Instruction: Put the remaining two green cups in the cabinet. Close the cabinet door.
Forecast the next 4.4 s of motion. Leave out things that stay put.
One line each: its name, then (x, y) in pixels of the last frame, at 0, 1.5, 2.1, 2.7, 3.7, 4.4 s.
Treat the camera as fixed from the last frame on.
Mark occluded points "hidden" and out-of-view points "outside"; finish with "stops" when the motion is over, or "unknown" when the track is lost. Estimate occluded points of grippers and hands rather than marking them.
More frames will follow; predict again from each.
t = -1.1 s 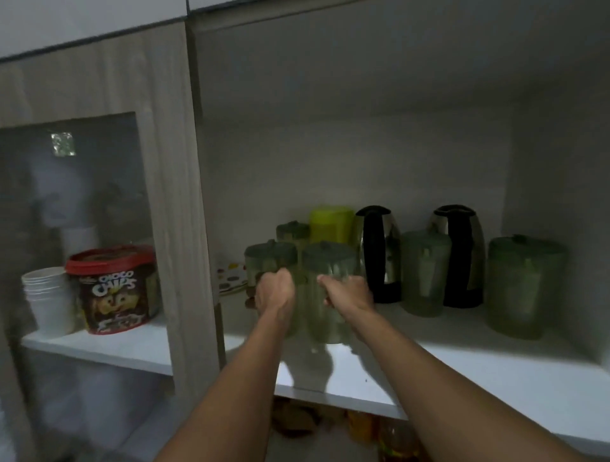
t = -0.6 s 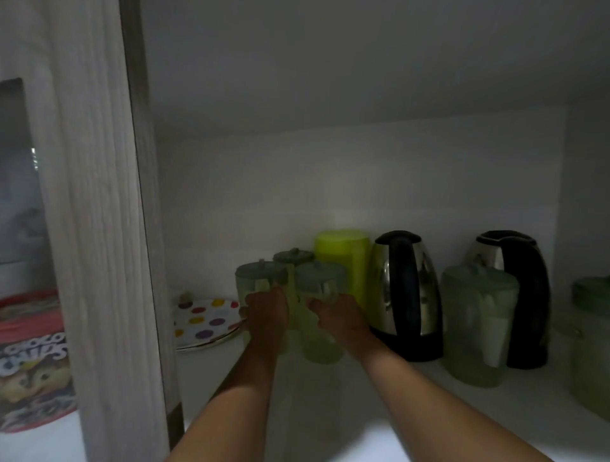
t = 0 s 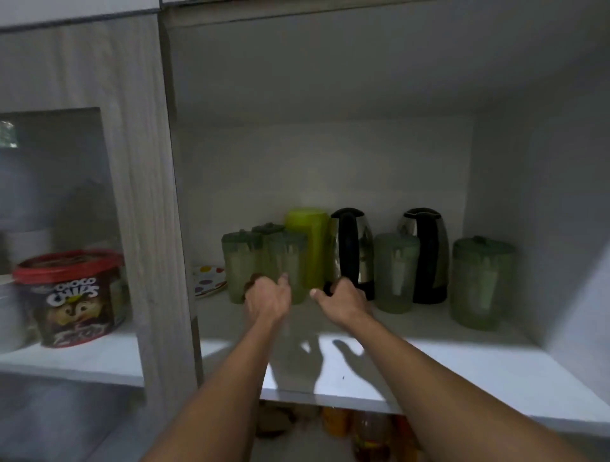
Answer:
glass-paneled wooden cabinet door: hidden hidden hidden hidden (386, 358) (382, 313)

